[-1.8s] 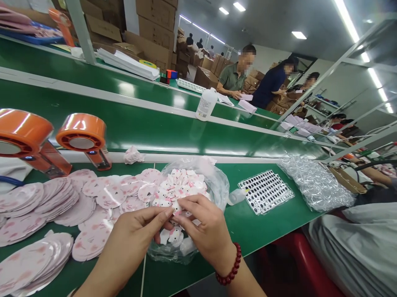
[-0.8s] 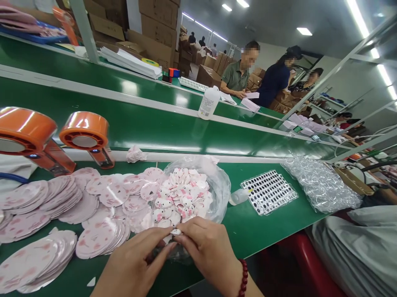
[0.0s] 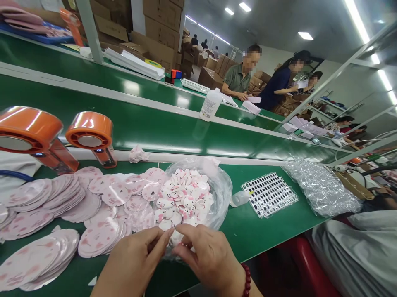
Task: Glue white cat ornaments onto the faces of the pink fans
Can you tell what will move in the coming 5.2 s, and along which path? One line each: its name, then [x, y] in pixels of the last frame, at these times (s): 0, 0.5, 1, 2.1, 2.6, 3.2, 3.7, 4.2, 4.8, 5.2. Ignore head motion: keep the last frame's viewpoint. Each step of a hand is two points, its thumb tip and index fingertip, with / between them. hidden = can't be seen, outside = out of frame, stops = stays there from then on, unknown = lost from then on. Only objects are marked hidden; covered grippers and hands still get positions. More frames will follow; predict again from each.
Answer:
white cat ornament: [176, 238] [167, 237] hidden hidden hidden hidden hidden hidden hidden hidden
white cat ornament: hidden hidden hidden hidden hidden [160, 227] [168, 230] [161, 230] hidden hidden
left hand: [171, 230]/[157, 261] [160, 252]/[160, 256] [168, 232]/[165, 211] [159, 232]/[168, 221] [163, 237]/[168, 225] [155, 243]/[159, 238] [162, 245]/[169, 231] [162, 241]/[163, 214] [160, 233]/[165, 220] [165, 223]/[168, 211]
right hand: [178, 245]/[176, 231] [163, 213]/[163, 213] [182, 204]/[187, 211] [173, 217]/[172, 213] [191, 205]/[183, 203] [159, 216]/[164, 201] [163, 237]/[166, 229] [177, 207]/[175, 198] [184, 201]/[171, 194] [181, 196]/[179, 198]

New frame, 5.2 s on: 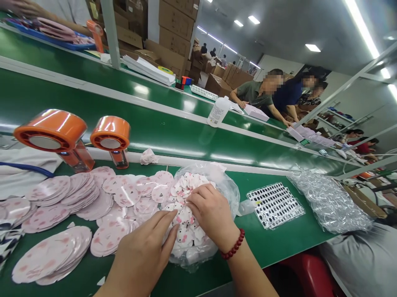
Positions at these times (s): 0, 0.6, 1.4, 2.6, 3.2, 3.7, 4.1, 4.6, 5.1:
white cat ornament: [185, 214] [184, 220] [183, 225] [168, 233] [167, 234] hidden hidden hidden hidden
left hand: [175, 226]/[177, 214] [183, 225]/[186, 211] [178, 231]/[181, 220] [169, 233]/[169, 230] [170, 237]/[172, 230] [181, 219]/[186, 205] [183, 214]/[185, 197] [181, 216]/[178, 196] [184, 215]/[180, 199]
right hand: [189, 200]/[187, 202] [185, 226]/[183, 220] [176, 232]/[182, 226] [189, 199]/[191, 201] [186, 203]/[182, 202] [178, 213]/[178, 205] [181, 209]/[175, 208] [183, 200]/[178, 216] [193, 192]/[191, 212]

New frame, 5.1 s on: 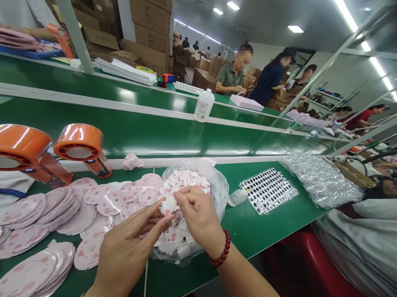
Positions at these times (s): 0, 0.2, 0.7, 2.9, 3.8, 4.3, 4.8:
white cat ornament: [168, 205] [170, 197] hidden hidden hidden hidden hidden
left hand: [168, 217]/[164, 201] [164, 211]/[165, 197] [165, 228]/[171, 220] unknown
right hand: [177, 192]/[177, 213] [175, 207]/[174, 207] [188, 203]/[187, 200] [179, 202]/[175, 207] [183, 199]/[180, 209] [185, 197]/[181, 208] [184, 214]/[177, 214]

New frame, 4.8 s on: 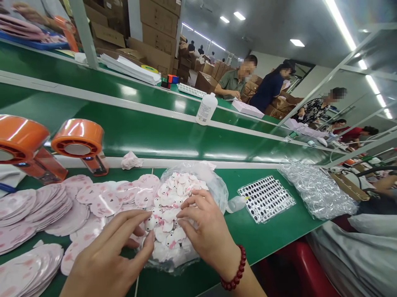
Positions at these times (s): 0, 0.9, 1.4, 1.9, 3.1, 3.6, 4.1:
left hand: [139, 238]/[153, 241] [151, 238]/[159, 216] [165, 241]/[168, 217] [161, 237]/[167, 221] [174, 235]/[170, 238] [173, 229]/[172, 226] [170, 224]/[167, 222]
right hand: [182, 219]/[175, 219] [205, 236]/[202, 204] [187, 214]/[185, 195] [200, 261]/[203, 234] [210, 227]/[209, 222] [191, 224]/[191, 221] [208, 215]/[205, 190]

